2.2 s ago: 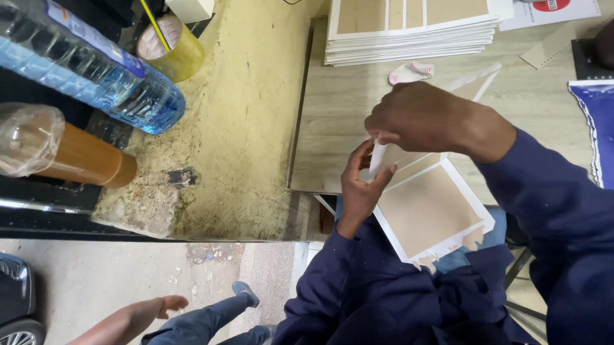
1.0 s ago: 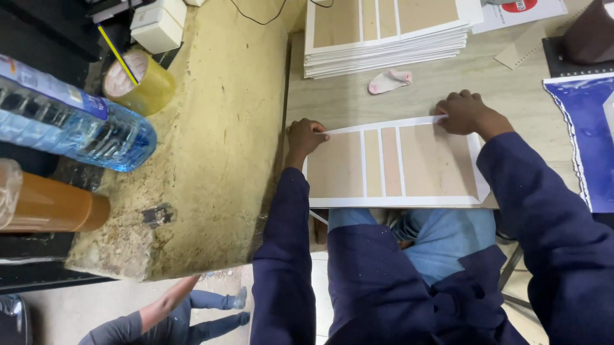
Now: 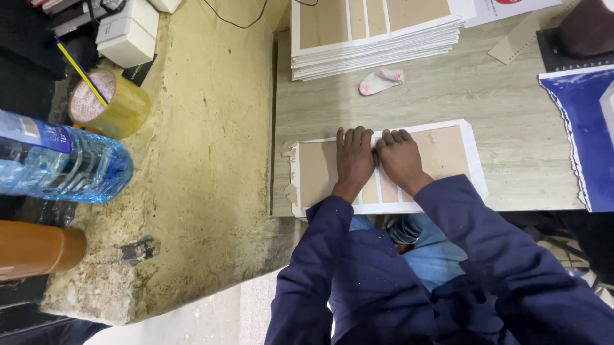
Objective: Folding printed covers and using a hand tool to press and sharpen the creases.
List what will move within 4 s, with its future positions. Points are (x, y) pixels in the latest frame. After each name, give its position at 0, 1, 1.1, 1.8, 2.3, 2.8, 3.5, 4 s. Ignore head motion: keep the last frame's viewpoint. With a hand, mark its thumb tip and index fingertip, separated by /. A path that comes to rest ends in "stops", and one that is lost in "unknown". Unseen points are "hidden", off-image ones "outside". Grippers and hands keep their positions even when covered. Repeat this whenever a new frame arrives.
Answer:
small pink and white sock: (381, 81) (381, 81) (381, 81) (381, 81) (381, 81) (375, 83) (372, 122) (449, 120)
left hand: (369, 148)/(369, 132) (352, 151)/(346, 144) (349, 150)/(347, 145) (339, 151)/(337, 146) (335, 153)/(335, 149) (333, 153)/(327, 136) (327, 151)/(328, 145) (326, 152)/(328, 148)
right hand: (376, 150)/(382, 146) (379, 149)/(386, 135) (381, 147)/(390, 129) (394, 143)/(408, 127) (411, 140)/(431, 117) (392, 99)/(390, 90) (377, 127)/(376, 115) (462, 124)/(458, 125)

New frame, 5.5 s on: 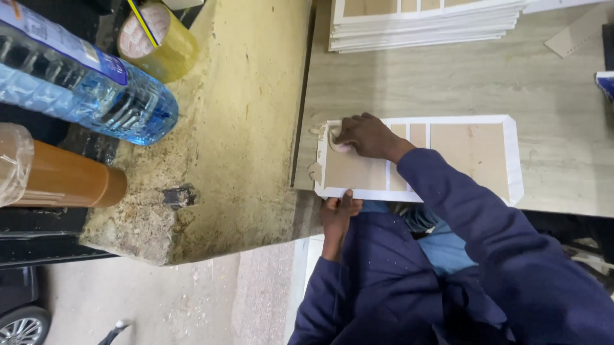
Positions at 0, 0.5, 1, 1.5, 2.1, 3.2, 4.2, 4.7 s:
white paper cover with brown cardboard panels: (413, 158) (401, 160) (405, 184) stops
small pink and white sock: (339, 142) (422, 54) stops
left hand: (349, 189)/(354, 202) (334, 153)/(325, 139) (359, 124)/(362, 111) (352, 112)/(353, 105) (347, 111)/(349, 106) (344, 120)/(349, 111) (357, 107)/(358, 103) (365, 121)/(368, 118)
right hand: (349, 138)/(338, 140) (445, 131)/(446, 136) (459, 95)/(453, 91) (450, 96)/(451, 95) (453, 100)/(444, 104) (446, 98)/(441, 100) (437, 94)/(431, 94) (370, 127)/(377, 110)

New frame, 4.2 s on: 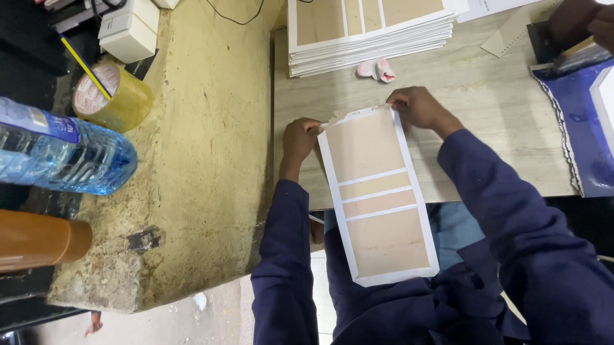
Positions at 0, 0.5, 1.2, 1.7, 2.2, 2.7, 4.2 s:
small pink and white sock: (375, 70) (375, 70) (375, 70) (375, 70) (366, 70) (382, 106) (358, 76)
left hand: (322, 128)/(322, 125) (332, 141)/(334, 137) (333, 149)/(332, 136) (330, 148)/(328, 135) (333, 149)/(333, 132) (330, 149)/(333, 137) (326, 131)/(327, 131)
right hand: (393, 107)/(388, 108) (338, 145)/(342, 128) (349, 139)/(367, 118) (361, 139)/(382, 115) (371, 88)/(367, 83) (384, 124)/(387, 119) (361, 138)/(358, 122)

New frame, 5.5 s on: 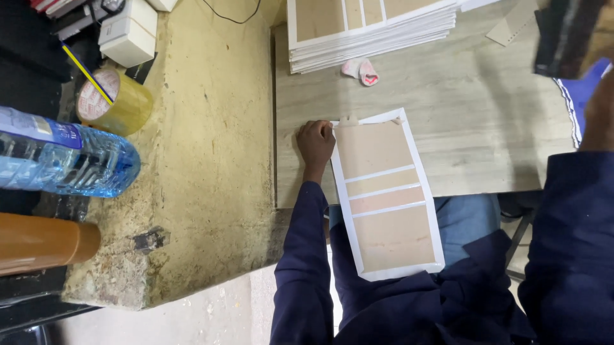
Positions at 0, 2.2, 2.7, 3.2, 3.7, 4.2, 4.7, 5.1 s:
white paper cover with brown cardboard panels: (384, 191) (390, 195) (390, 194) (391, 194) (391, 196) (392, 194) (389, 195) (397, 189)
small pink and white sock: (360, 71) (360, 71) (360, 71) (360, 71) (340, 105) (353, 114) (341, 78) (341, 78)
left hand: (329, 130)/(329, 130) (346, 150)/(334, 117) (343, 145)/(344, 132) (345, 151)/(344, 141) (347, 149)/(345, 133) (346, 153)/(337, 135) (321, 152)/(307, 143) (312, 150)/(307, 145)

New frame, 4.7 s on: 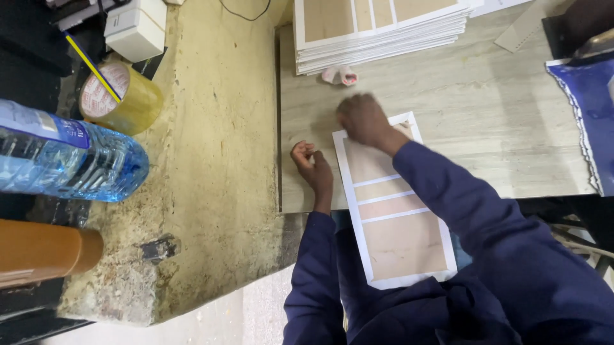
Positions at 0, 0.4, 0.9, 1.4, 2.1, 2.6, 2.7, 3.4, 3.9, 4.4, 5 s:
white paper cover with brown cardboard panels: (389, 197) (396, 191) (409, 187) (406, 207) (402, 211) (395, 214) (395, 213) (405, 213) (412, 212) (399, 168) (391, 174)
left hand: (319, 154)/(306, 144) (310, 151)/(305, 146) (304, 156)/(324, 147) (347, 141)/(349, 135) (347, 155)/(344, 148) (342, 156)/(337, 150) (343, 156)/(339, 150) (347, 166)/(351, 158) (346, 168)/(351, 163) (338, 100)/(348, 97) (344, 119)/(344, 114)
right hand: (335, 131)/(337, 121) (366, 255)/(365, 256) (485, 90)/(481, 77) (458, 120)/(451, 109) (446, 137)/(449, 133) (449, 146)/(440, 146) (448, 145)/(442, 147) (457, 141)/(453, 144) (478, 145)/(470, 152) (448, 74)/(445, 83) (364, 127)/(369, 106)

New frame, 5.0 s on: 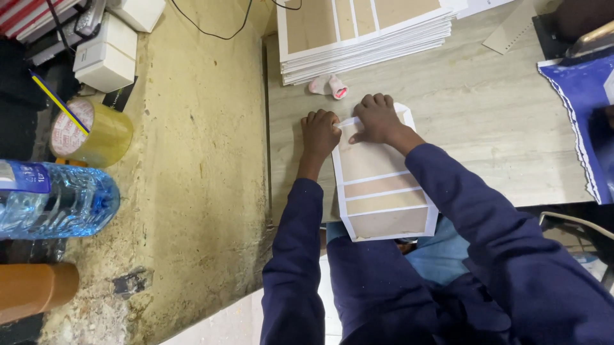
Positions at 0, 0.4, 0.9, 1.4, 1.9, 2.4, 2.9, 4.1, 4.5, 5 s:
white paper cover with brown cardboard panels: (384, 182) (380, 188) (384, 188) (381, 188) (384, 187) (385, 189) (383, 187) (382, 145) (400, 139) (394, 145)
small pink and white sock: (328, 86) (328, 86) (328, 86) (325, 85) (364, 104) (388, 100) (452, 88) (501, 84) (457, 120) (416, 151)
left hand: (334, 128)/(333, 123) (344, 141)/(339, 133) (347, 144)/(349, 132) (352, 137)/(351, 128) (350, 141)/(352, 137) (345, 144)/(347, 149) (334, 214)/(339, 225) (407, 188)/(434, 164) (368, 163)/(354, 138) (365, 158)/(347, 140)
right hand: (353, 136)/(358, 114) (350, 141)/(355, 135) (360, 139)/(385, 111) (351, 103)/(338, 94) (367, 125)/(367, 125) (399, 117)/(396, 120) (440, 117)/(450, 110) (530, 86)/(523, 88) (474, 122)/(473, 119) (423, 160)/(418, 155)

